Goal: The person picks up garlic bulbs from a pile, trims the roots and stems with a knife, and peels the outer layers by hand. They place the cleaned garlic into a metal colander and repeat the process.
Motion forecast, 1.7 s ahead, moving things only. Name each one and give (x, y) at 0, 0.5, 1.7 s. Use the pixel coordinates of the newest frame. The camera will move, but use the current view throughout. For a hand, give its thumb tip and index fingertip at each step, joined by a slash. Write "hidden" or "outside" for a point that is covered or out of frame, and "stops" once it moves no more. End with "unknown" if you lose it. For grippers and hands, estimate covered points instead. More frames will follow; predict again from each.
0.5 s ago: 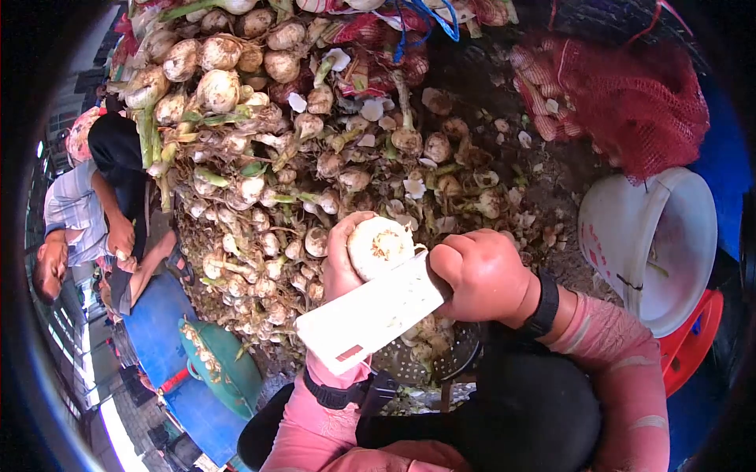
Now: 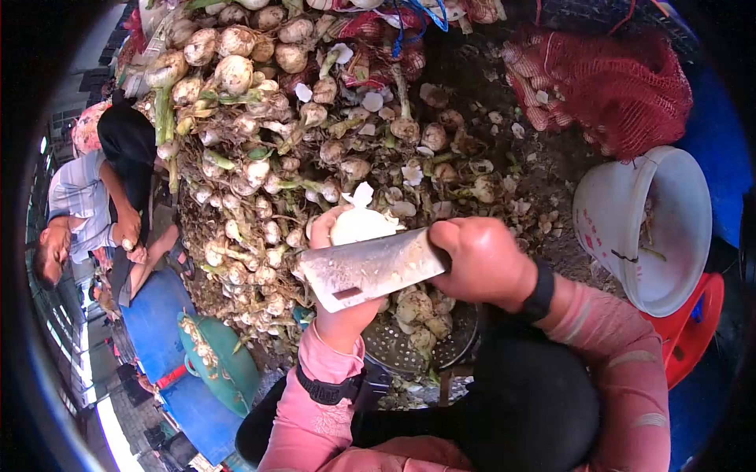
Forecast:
broad steel cleaver: (372, 268) (459, 130) (379, 315)
large white garlic bulb: (361, 230) (378, 275) hidden
garlic bulb with brown root end: hidden (394, 212) (378, 254)
left hand: (402, 255)/(343, 207) (408, 217)/(396, 209) (408, 261)/(367, 224)
right hand: (429, 270)/(441, 247) (476, 180)/(485, 179) (438, 289)/(448, 264)

